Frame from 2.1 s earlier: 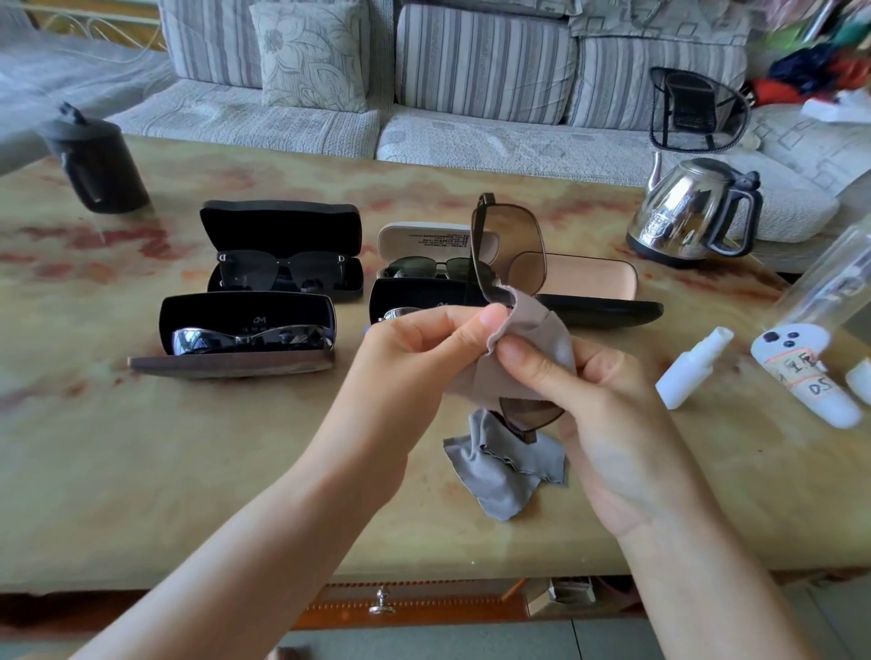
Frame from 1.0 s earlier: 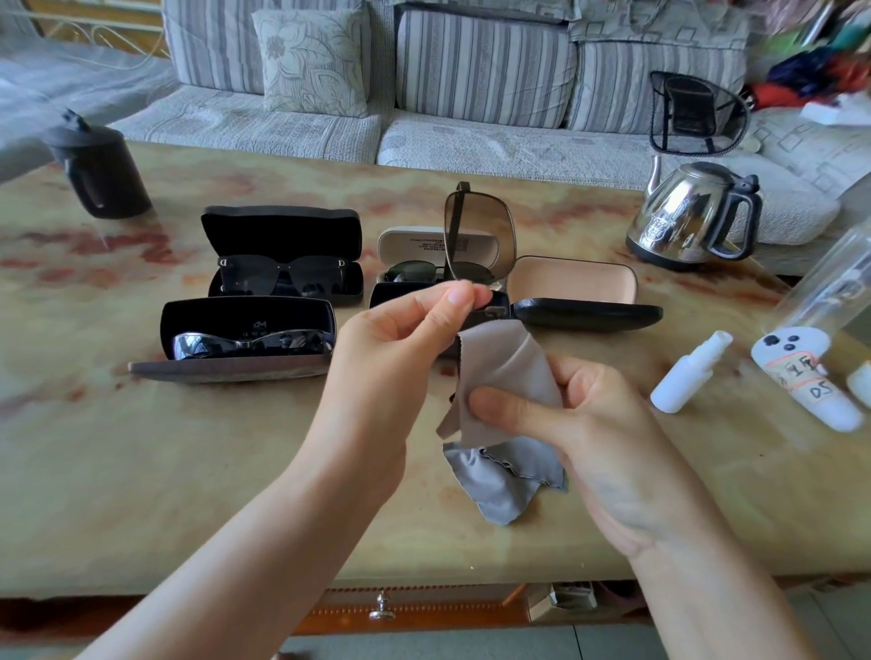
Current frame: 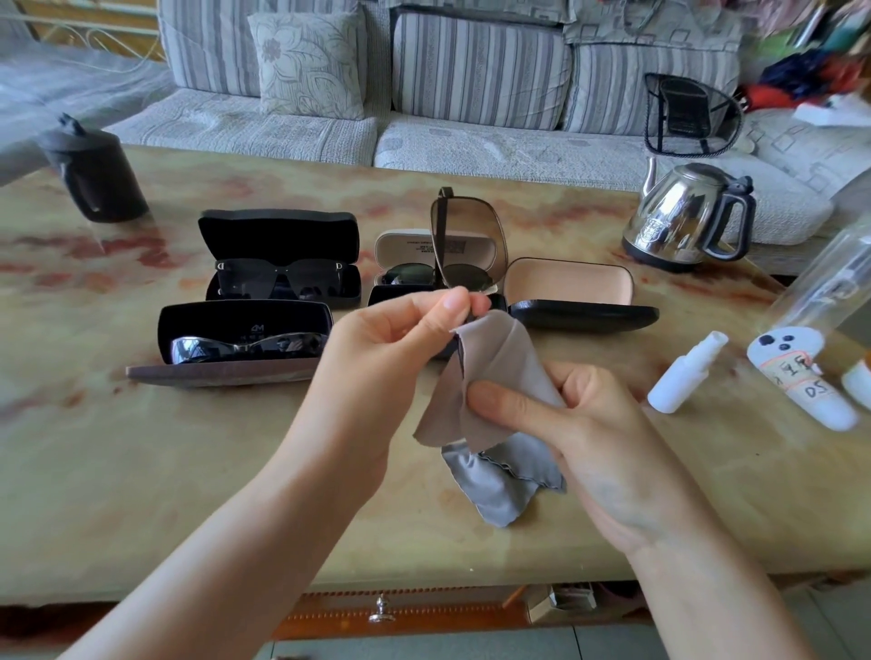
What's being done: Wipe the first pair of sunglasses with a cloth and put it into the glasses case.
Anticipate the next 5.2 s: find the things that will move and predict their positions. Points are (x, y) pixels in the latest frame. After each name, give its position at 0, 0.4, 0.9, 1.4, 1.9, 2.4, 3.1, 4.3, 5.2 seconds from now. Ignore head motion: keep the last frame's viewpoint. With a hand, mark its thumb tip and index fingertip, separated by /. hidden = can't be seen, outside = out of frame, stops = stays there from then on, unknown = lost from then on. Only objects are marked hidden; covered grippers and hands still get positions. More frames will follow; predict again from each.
brown-tinted sunglasses: (471, 286) (515, 308) (496, 308) (470, 286) (494, 306) (468, 301) (532, 402) (521, 383) (539, 406)
light gray cleaning cloth: (487, 378) (510, 371) (513, 352) (500, 381) (506, 371) (535, 370) (554, 359) (574, 353) (567, 340)
left hand: (466, 295)/(490, 314) (497, 318)/(513, 358) (484, 308)/(508, 324) (466, 293)/(495, 304) (483, 314)/(508, 341) (471, 287)/(488, 319) (539, 380)/(552, 410) (524, 368)/(538, 381) (545, 387)/(558, 410)
right hand: (465, 411)/(465, 407) (502, 364)/(476, 355) (518, 309)/(487, 370) (472, 420)/(474, 389) (500, 376)/(473, 374) (519, 382)/(497, 392) (536, 365)/(521, 360) (543, 347)/(535, 338) (559, 324)/(543, 326)

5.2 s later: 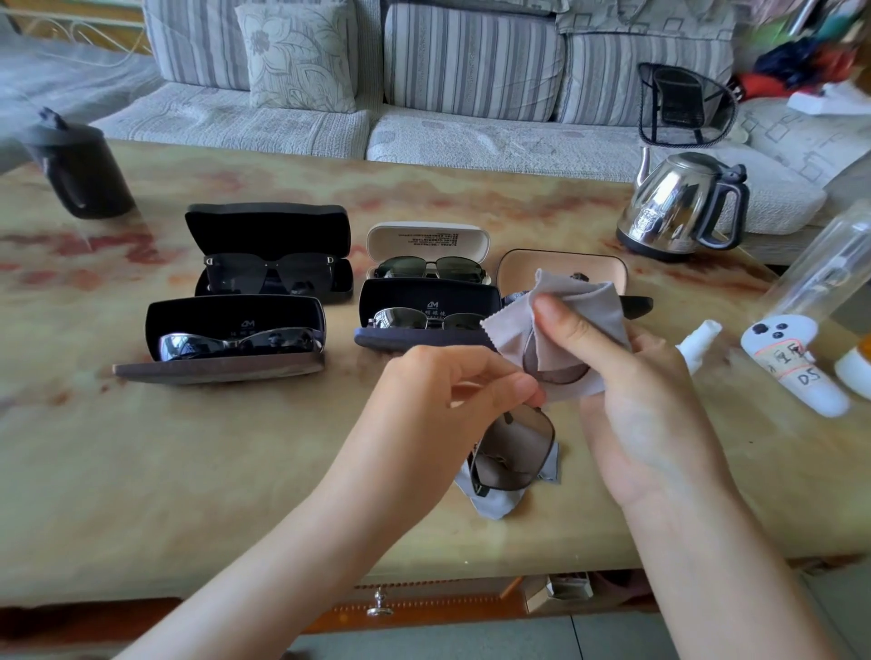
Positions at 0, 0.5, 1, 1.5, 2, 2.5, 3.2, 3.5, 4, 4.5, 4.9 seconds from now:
brown-tinted sunglasses: (531, 397) (526, 384) (517, 388) (524, 375) (525, 384) (539, 391) (521, 391) (516, 372) (526, 389) (524, 368) (532, 372)
light gray cleaning cloth: (558, 329) (570, 317) (569, 331) (566, 333) (562, 338) (572, 306) (564, 334) (571, 333) (571, 327) (584, 324) (610, 318)
left hand: (537, 378)/(550, 401) (525, 368)/(544, 394) (519, 359)/(537, 379) (523, 358)/(538, 381) (524, 370)/(539, 385) (542, 374)/(559, 396) (519, 365)/(537, 383) (512, 357)/(529, 368) (520, 364)/(540, 373) (524, 355)/(543, 378) (530, 361)/(554, 381)
right hand: (550, 313)/(534, 316) (588, 285)/(554, 271) (546, 326)/(537, 333) (528, 338)/(530, 324) (524, 347)/(511, 326) (584, 279)/(562, 295) (529, 340)/(503, 333) (526, 347)/(519, 346) (510, 337)/(509, 340) (537, 350)/(537, 344) (563, 308)/(558, 301)

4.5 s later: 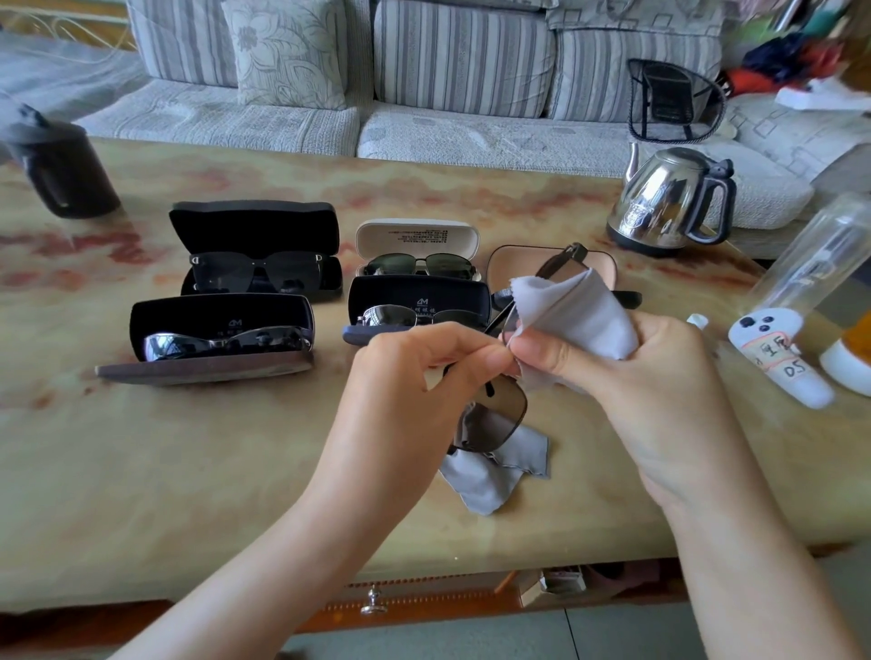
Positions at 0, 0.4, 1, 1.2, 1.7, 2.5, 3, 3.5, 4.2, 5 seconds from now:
brown-tinted sunglasses: (509, 363) (518, 367) (510, 363) (497, 346) (485, 339) (434, 321) (436, 364) (466, 384) (478, 392) (487, 406)
light gray cleaning cloth: (569, 318) (594, 312) (592, 316) (568, 332) (556, 339) (568, 366) (586, 302) (494, 348) (505, 375) (505, 389)
left hand: (510, 350)/(528, 373) (516, 356)/(539, 376) (504, 346)/(529, 368) (491, 331)/(515, 349) (474, 324)/(496, 346) (416, 295)/(434, 325) (435, 339)/(442, 373) (460, 359)/(454, 389) (475, 358)/(467, 384) (488, 362)/(477, 384)
right hand: (521, 345)/(523, 339) (548, 303)/(543, 296) (565, 274)/(579, 364) (528, 300)/(523, 353) (527, 338)/(533, 368) (548, 357)/(530, 380) (595, 268)/(580, 293) (495, 305)/(462, 380) (452, 388)/(469, 316) (453, 419)/(463, 312)

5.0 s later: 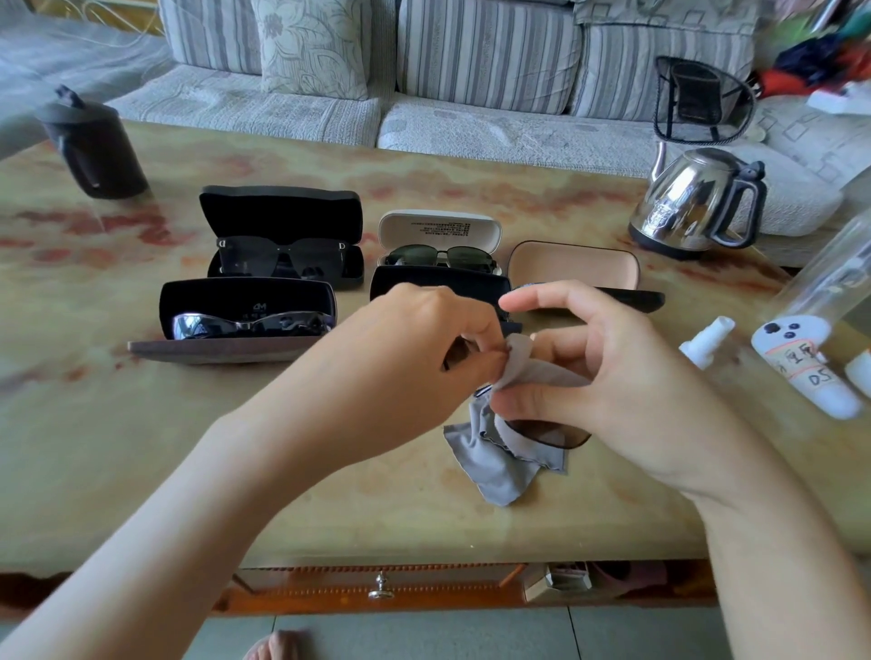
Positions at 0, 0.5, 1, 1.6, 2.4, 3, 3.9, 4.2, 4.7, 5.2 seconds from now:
brown-tinted sunglasses: (514, 397) (519, 401) (523, 399) (522, 400) (537, 384) (538, 384) (542, 390) (542, 387) (517, 362) (490, 340)
light gray cleaning cloth: (533, 381) (533, 381) (529, 372) (533, 373) (567, 357) (558, 366) (557, 372) (565, 371) (598, 346) (640, 323)
left hand: (516, 354)/(505, 374) (519, 359)/(512, 375) (524, 365)/(511, 378) (517, 366)/(515, 389) (505, 399)/(546, 346) (501, 395)/(540, 344) (507, 392)/(547, 351) (506, 400)/(547, 350) (491, 384)/(527, 331) (471, 363)/(491, 310)
right hand: (480, 408)/(493, 303) (479, 419)/(486, 306) (509, 376)/(486, 311) (490, 391)/(481, 308) (548, 368)/(532, 297) (550, 363)/(527, 301) (539, 387)/(531, 311) (551, 364)/(534, 317) (608, 342)/(582, 311) (670, 291)/(630, 285)

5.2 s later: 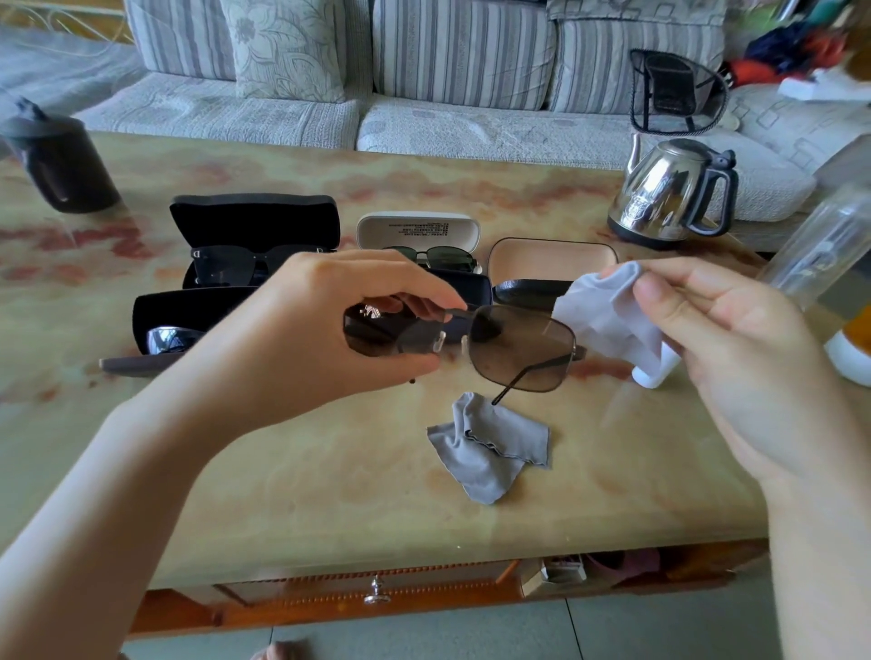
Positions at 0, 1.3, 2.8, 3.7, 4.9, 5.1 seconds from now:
brown-tinted sunglasses: (463, 340) (473, 357) (520, 329) (519, 333) (509, 323) (497, 328)
light gray cleaning cloth: (610, 316) (580, 351) (547, 345) (583, 324) (593, 333) (607, 332)
left hand: (445, 363)/(462, 310) (448, 380)/(475, 329) (510, 363)/(507, 313) (507, 366)/(508, 311) (500, 356)/(496, 301) (484, 357)/(487, 300)
right hand: (637, 283)/(599, 279) (570, 348)/(549, 278) (552, 310)/(527, 297) (558, 308)/(569, 288) (588, 305)/(578, 283) (600, 305)/(591, 288)

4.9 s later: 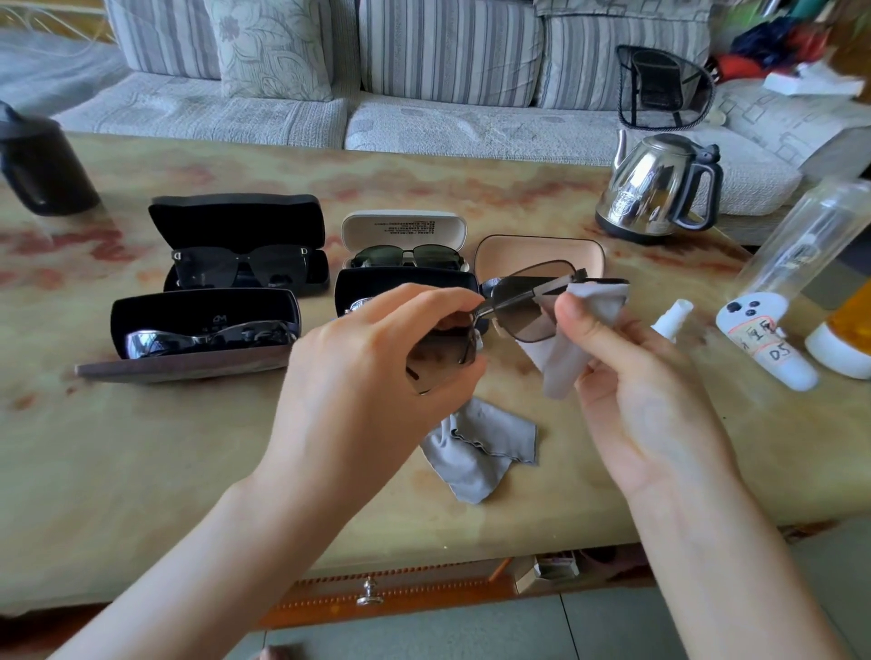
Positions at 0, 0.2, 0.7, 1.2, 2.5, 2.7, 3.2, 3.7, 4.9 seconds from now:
brown-tinted sunglasses: (490, 321) (477, 326) (464, 363) (468, 373) (500, 379) (487, 370) (479, 338) (516, 285) (530, 341)
light gray cleaning cloth: (574, 329) (589, 329) (539, 324) (511, 370) (540, 365) (577, 366) (612, 343) (653, 307) (582, 334)
left hand: (481, 355)/(476, 299) (465, 356)/(467, 298) (453, 392)/(474, 333) (464, 397)/(484, 348) (484, 410)/(512, 296) (468, 394)/(490, 310) (461, 388)/(468, 305) (423, 350)/(415, 224) (463, 360)/(464, 252)
right hand: (569, 302)/(560, 280) (580, 302)/(573, 285) (551, 300)/(510, 299) (489, 359)/(487, 354) (514, 351)/(506, 377) (557, 357)/(541, 373) (593, 317)/(593, 361) (662, 280)/(612, 309) (562, 321)/(543, 349)

